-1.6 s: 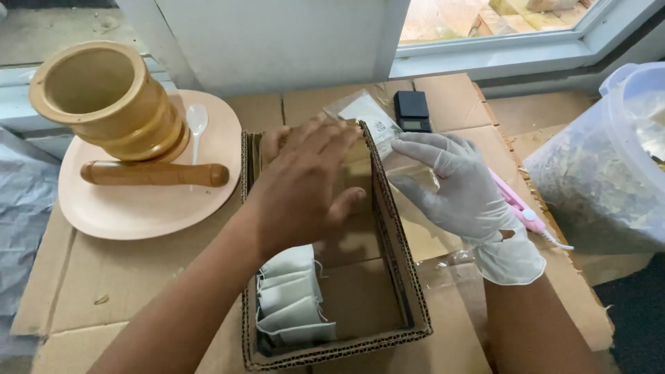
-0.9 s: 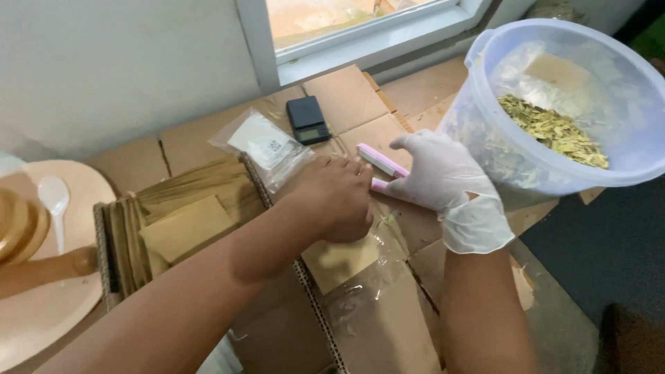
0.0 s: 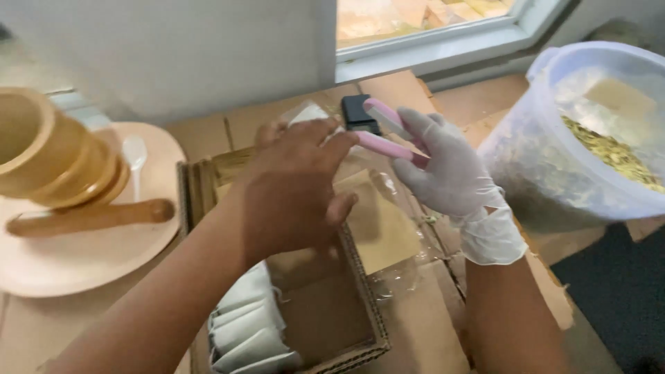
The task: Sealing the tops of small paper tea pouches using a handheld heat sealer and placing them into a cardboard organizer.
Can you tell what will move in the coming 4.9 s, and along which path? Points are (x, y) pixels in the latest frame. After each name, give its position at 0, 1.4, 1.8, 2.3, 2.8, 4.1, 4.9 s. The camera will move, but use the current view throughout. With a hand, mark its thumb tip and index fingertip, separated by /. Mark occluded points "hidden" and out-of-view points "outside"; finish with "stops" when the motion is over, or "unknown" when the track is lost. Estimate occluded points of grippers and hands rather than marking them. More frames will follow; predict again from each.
pink handheld heat sealer: (407, 143) (258, 214) (258, 216) (254, 220) (260, 220) stops
brown paper pouch: (224, 193) (262, 227) (268, 224) (271, 228) (267, 229) (267, 230) (270, 243)
left hand: (353, 201)/(358, 137) (241, 202)/(232, 207) (252, 211)/(243, 216) (255, 220)/(245, 223) (256, 220)/(245, 224) (251, 218)/(245, 229) (273, 226)/(260, 198)
right hand: (401, 157)/(391, 117) (276, 213)/(268, 176) (274, 210)/(269, 182) (271, 215)/(267, 183) (277, 214)/(268, 187) (278, 212)/(272, 196) (278, 212)/(273, 192)

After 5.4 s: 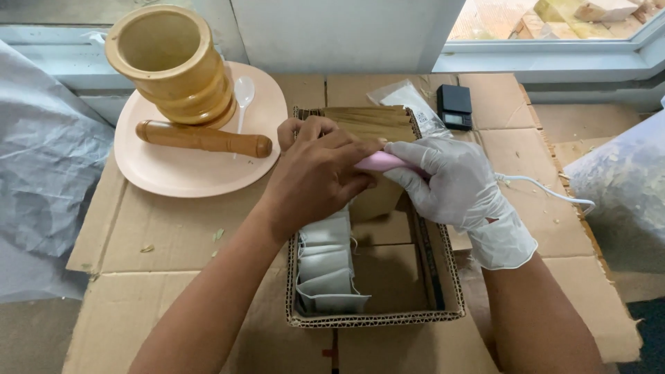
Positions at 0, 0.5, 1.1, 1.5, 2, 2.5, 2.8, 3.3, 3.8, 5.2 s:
left hand: (376, 180)/(378, 151) (373, 180)/(380, 150) (363, 180)/(373, 147) (358, 178)/(370, 139) (362, 177)/(368, 149) (355, 173)/(356, 147) (350, 176)/(362, 138) (350, 179)/(362, 142) (352, 179)/(357, 148) (364, 174)/(365, 151)
right hand: (389, 168)/(390, 148) (388, 169)/(390, 149) (380, 170)/(384, 152) (382, 173)/(379, 152) (382, 174)/(382, 154) (384, 170)/(386, 148) (384, 171)/(384, 149) (383, 173)/(386, 149) (380, 177)/(383, 151) (374, 173)/(381, 138)

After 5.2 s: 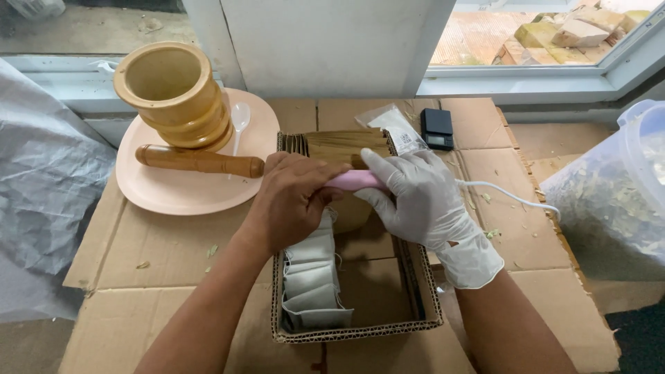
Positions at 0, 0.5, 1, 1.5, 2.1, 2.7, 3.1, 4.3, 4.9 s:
pink handheld heat sealer: (370, 181) (375, 179) (372, 181) (374, 178) (377, 177) (376, 179) (374, 179) (388, 169) (387, 168)
brown paper pouch: (349, 209) (349, 207) (350, 208) (352, 204) (353, 203) (352, 204) (351, 204) (357, 202) (353, 194)
left hand: (347, 189)/(348, 168) (342, 184)/(349, 164) (348, 189)/(353, 163) (348, 198)/(342, 155) (348, 200)/(339, 151) (346, 196)/(336, 159) (333, 184)/(323, 189) (345, 191)/(328, 163) (345, 195)/(330, 156)
right hand: (357, 188)/(362, 156) (366, 178)/(382, 174) (364, 179)/(383, 184) (369, 176)/(390, 179) (371, 175)/(391, 176) (369, 176)/(390, 181) (367, 176)/(390, 182) (378, 173)/(399, 168) (378, 176)/(391, 153)

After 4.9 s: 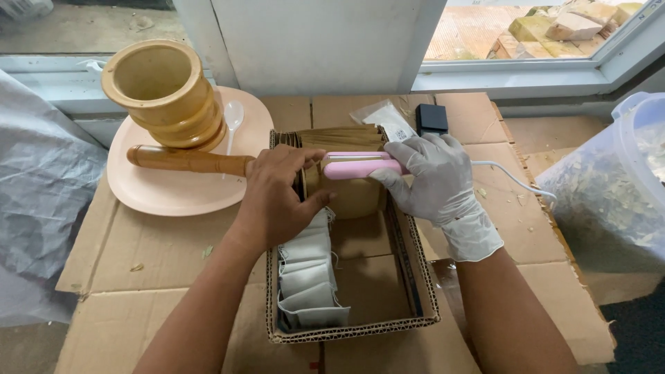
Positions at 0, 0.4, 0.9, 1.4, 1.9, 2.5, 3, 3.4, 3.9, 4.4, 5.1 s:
pink handheld heat sealer: (382, 165) (388, 155) (393, 151) (418, 155) (412, 162) (497, 167) (535, 177) (521, 176) (497, 197) stops
left hand: (340, 193)/(325, 154) (337, 190)/(321, 148) (338, 182)/(315, 129) (360, 179)/(347, 117) (353, 183)/(344, 132) (416, 183)/(421, 121) (471, 187)/(491, 156) (481, 197)/(490, 175) (452, 188)/(462, 150) (341, 187)/(326, 155) (327, 181)/(323, 163)
right hand: (374, 173)/(387, 150) (379, 167)/(395, 135) (382, 165)/(402, 129) (396, 178)/(420, 129) (385, 184)/(410, 136) (464, 195)/(473, 143) (498, 195)/(517, 192) (489, 198)/(511, 194) (467, 161)/(480, 143) (364, 182)/(364, 160) (356, 184)/(351, 154)

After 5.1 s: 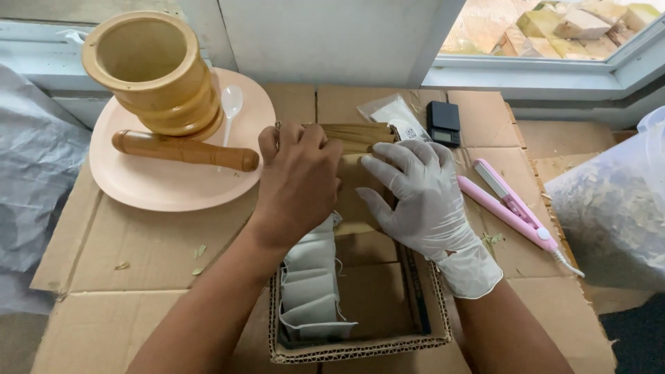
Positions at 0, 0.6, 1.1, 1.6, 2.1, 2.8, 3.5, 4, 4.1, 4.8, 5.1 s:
brown paper pouch: (353, 192) (364, 193) (367, 193) (369, 193) (367, 199) (365, 207) stops
left hand: (330, 184)/(327, 165) (347, 178)/(345, 156) (346, 173)/(366, 171) (337, 165)/(370, 160) (342, 182)/(343, 181) (335, 190)/(330, 196) (324, 212)/(327, 208) (319, 206)/(329, 210) (317, 203)/(325, 208) (319, 195)/(330, 208) (318, 210)/(325, 221)
right hand: (363, 190)/(360, 158) (380, 178)/(379, 154) (383, 179)/(401, 138) (379, 183)/(395, 140) (386, 179)/(384, 160) (377, 238)/(375, 236) (368, 230)/(353, 225) (370, 235)/(354, 223) (372, 229)/(359, 219) (365, 214)/(356, 201) (365, 215)/(356, 203)

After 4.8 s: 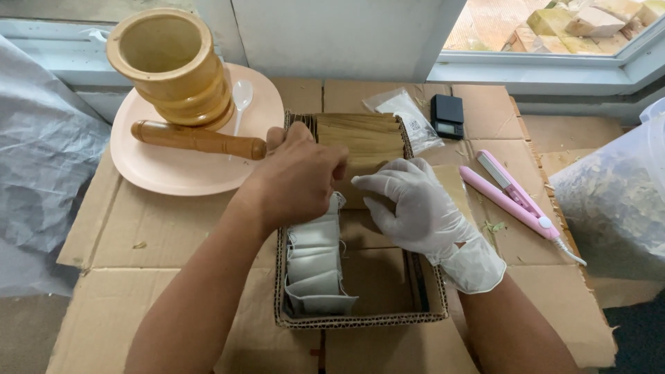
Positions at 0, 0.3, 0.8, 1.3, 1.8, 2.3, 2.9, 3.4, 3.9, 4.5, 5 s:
white tea bag: (336, 202) (339, 202) (335, 197) (345, 191) (358, 190) (360, 186) (365, 188) (377, 181) (374, 183) (367, 190) (360, 195)
left hand: (323, 178)/(334, 191) (322, 193)/(328, 204) (323, 187)/(328, 194) (334, 175)/(333, 192) (356, 192)/(357, 160) (360, 204)/(346, 128) (348, 193)/(333, 153) (328, 186)/(324, 184) (303, 181)/(304, 188) (359, 172)/(343, 184) (350, 170)/(340, 178)
right hand: (367, 198)/(358, 186) (367, 200)/(358, 188) (365, 204)/(358, 188) (365, 201)/(357, 174) (367, 195)/(375, 137) (370, 195)/(367, 157) (375, 181)/(375, 177) (379, 170)/(381, 153) (386, 169)/(379, 165) (377, 178)/(375, 158) (379, 178)/(377, 169)

